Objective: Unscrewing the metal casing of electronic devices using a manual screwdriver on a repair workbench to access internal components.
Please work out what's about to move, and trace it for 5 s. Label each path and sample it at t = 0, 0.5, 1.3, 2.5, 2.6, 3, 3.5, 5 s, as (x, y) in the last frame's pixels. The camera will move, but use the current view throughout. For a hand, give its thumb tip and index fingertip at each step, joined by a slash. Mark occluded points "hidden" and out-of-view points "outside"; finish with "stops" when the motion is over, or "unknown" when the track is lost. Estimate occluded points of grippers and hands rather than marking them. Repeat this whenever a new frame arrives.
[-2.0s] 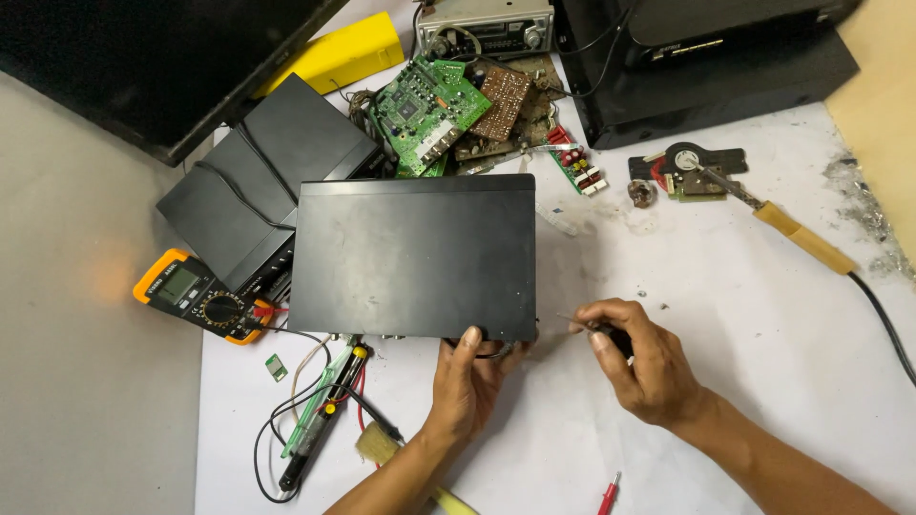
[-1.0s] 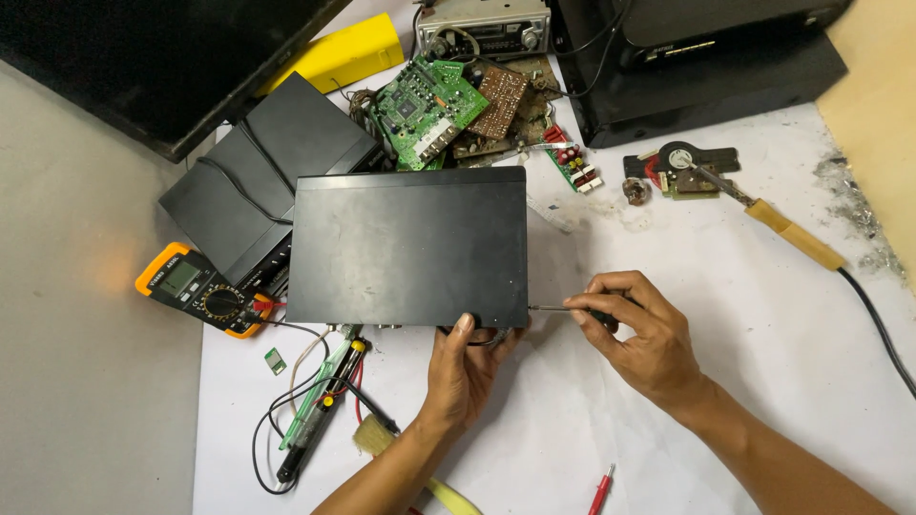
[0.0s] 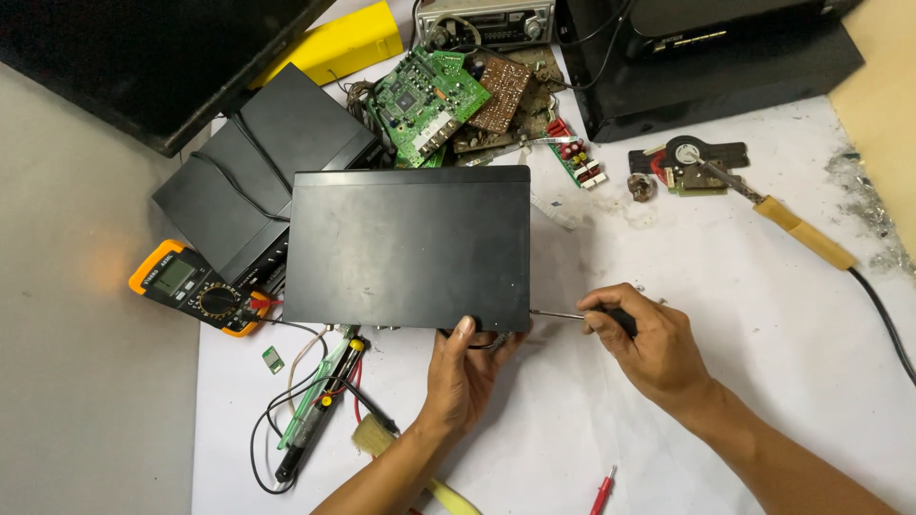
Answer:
left hand: (471, 318)/(489, 300) (469, 319)/(491, 301) (471, 318)/(492, 302) (472, 321)/(480, 337) (473, 320)/(480, 349) (475, 320)/(476, 341) (477, 321)/(485, 317) (479, 325)/(481, 314)
right hand: (593, 320)/(586, 307) (583, 332)/(583, 297) (594, 306)/(576, 317) (579, 329)/(587, 312) (587, 316)/(583, 326) (589, 311)/(592, 316) (592, 308)/(584, 325) (574, 333)/(574, 336)

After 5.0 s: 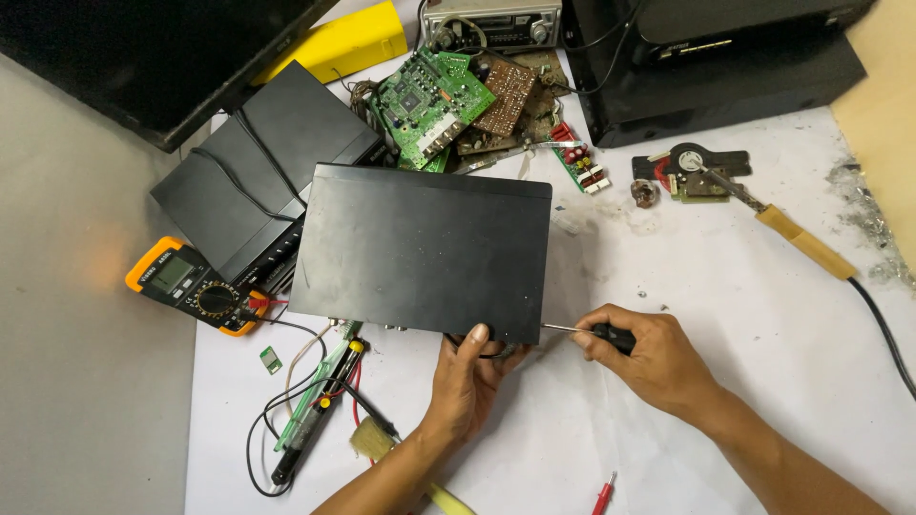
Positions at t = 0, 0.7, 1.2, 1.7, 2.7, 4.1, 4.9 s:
plain black set-top box with cord: (424, 252) (465, 267) (484, 248) (413, 296) (318, 185) (429, 385) (284, 198)
stubby black-handled screwdriver: (597, 332) (688, 300) (645, 321) (571, 357) (579, 354) stops
left hand: (483, 326)/(485, 315) (496, 348)/(505, 325) (475, 372)/(466, 310) (270, 399)/(302, 359) (209, 288)/(250, 239) (298, 357)/(330, 311) (166, 271)/(183, 262)
right hand: (579, 336)/(577, 339) (689, 295)/(672, 312) (645, 324)/(627, 333) (547, 358)/(548, 315) (471, 122)/(458, 124) (339, 255)/(335, 278) (426, 140)/(425, 136)

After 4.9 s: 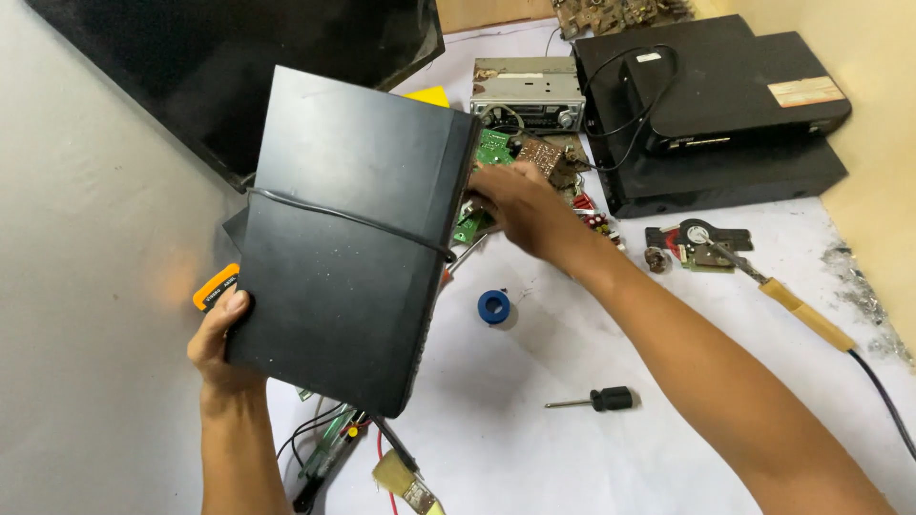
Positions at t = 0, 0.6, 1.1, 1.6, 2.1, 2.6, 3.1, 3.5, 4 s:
plain black set-top box with cord: (351, 240) (253, 185) (182, 182) (181, 193) (334, 225) (322, 236) (325, 237) (316, 230) (355, 255)
left hand: (245, 294)/(263, 287) (166, 292)/(171, 335) (111, 309)/(136, 266) (112, 315)/(137, 334) (218, 304)/(238, 306) (197, 301)/(222, 293) (204, 301)/(224, 306) (194, 301)/(215, 302) (232, 300)/(247, 297)
right hand: (471, 202)/(470, 199) (428, 201)/(415, 179) (478, 143)/(448, 131) (469, 46)/(448, 47) (450, 68)/(448, 75) (456, 113)/(470, 111) (461, 101)/(456, 122) (449, 63)/(427, 45) (756, 278)/(680, 236)

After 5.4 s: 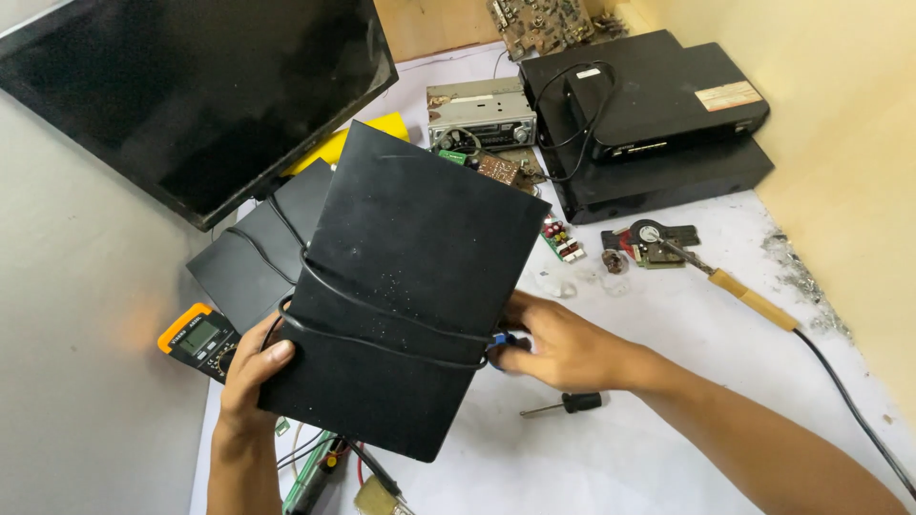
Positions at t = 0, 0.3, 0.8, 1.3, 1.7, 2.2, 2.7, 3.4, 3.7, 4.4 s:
plain black set-top box with cord: (401, 293) (465, 352) (665, 327) (633, 347) (609, 363) (566, 356) (574, 354) (553, 358) (580, 298) (641, 84)
black set-top box with orange sticker: (668, 100) (668, 100) (668, 100) (668, 100) (668, 100) (668, 100) (675, 98) (663, 78) outside outside
blue tape roll: (501, 340) (502, 346) (504, 353) (441, 303) stops
left hand: (288, 349)/(325, 317) (365, 374)/(385, 335) (506, 365)/(519, 341) (451, 319)/(456, 297) (539, 198)/(531, 184) (621, 115)/(573, 131) (649, 106)/(597, 124) (598, 67)/(590, 92) (462, 14)/(467, 40) (285, 24)/(308, 32)
right hand: (495, 356)/(462, 328) (544, 360)/(536, 377) (748, 337)/(701, 388) unknown

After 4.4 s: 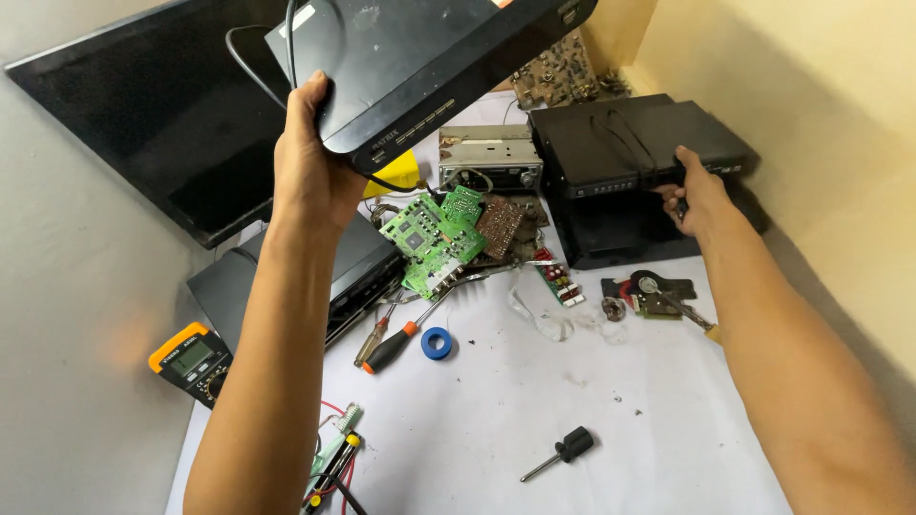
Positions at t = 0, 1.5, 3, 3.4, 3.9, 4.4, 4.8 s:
plain black set-top box with cord: (644, 146) (644, 191) stops
stubby black-handled screwdriver: (563, 452) (563, 452) (563, 452) (563, 452) (563, 452) (563, 452) (564, 478)
black set-top box with orange sticker: (429, 57) (470, 234) (528, 422) (511, 415) (494, 436) (461, 416) (444, 407)
left hand: (324, 76)/(344, 82) (315, 239)/(328, 254) (252, 410)/(239, 397) outside (430, 446)/(418, 446) (383, 422)/(406, 401) (359, 413)/(378, 399)
right hand: (681, 149)/(680, 169) outside/(411, 439) (618, 407)/(602, 417) (609, 416)/(588, 420) (581, 503)/(574, 413) outside/(575, 420) (569, 488)/(556, 448)

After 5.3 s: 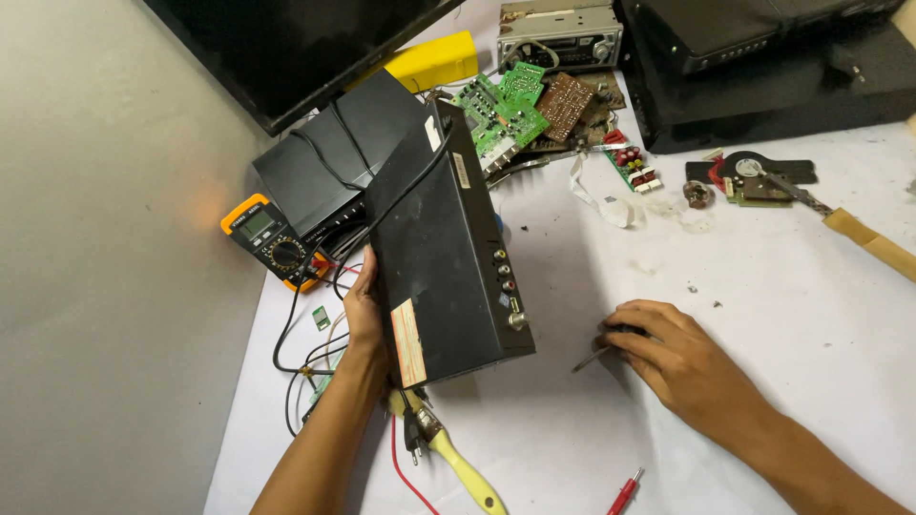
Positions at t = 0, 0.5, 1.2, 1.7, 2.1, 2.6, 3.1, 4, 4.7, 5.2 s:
stubby black-handled screwdriver: (613, 343) (608, 345) (609, 341) (629, 328) (629, 328) (629, 328) (629, 328) (632, 326) (666, 334) (672, 315)
black set-top box with orange sticker: (444, 250) (448, 269) (453, 276) (483, 276) (498, 287) (506, 302) (501, 301) (493, 316) (485, 262) (490, 274)
left hand: (368, 256)/(379, 244) (381, 257)/(391, 245) (388, 260)/(407, 250) (401, 280)/(407, 254) (409, 276)/(409, 265) (422, 272)/(425, 269) (417, 278)/(419, 272) (441, 268)/(446, 256) (412, 261)/(449, 263) (434, 270)/(429, 263)
right hand: (622, 356)/(605, 337) (624, 353)/(607, 338) (626, 349)/(609, 331) (614, 379)/(608, 345) (604, 382)/(604, 363) (603, 410)/(601, 386) (602, 410)/(600, 387) (634, 337)/(632, 313) (667, 340)/(653, 314) (666, 310)/(647, 290)

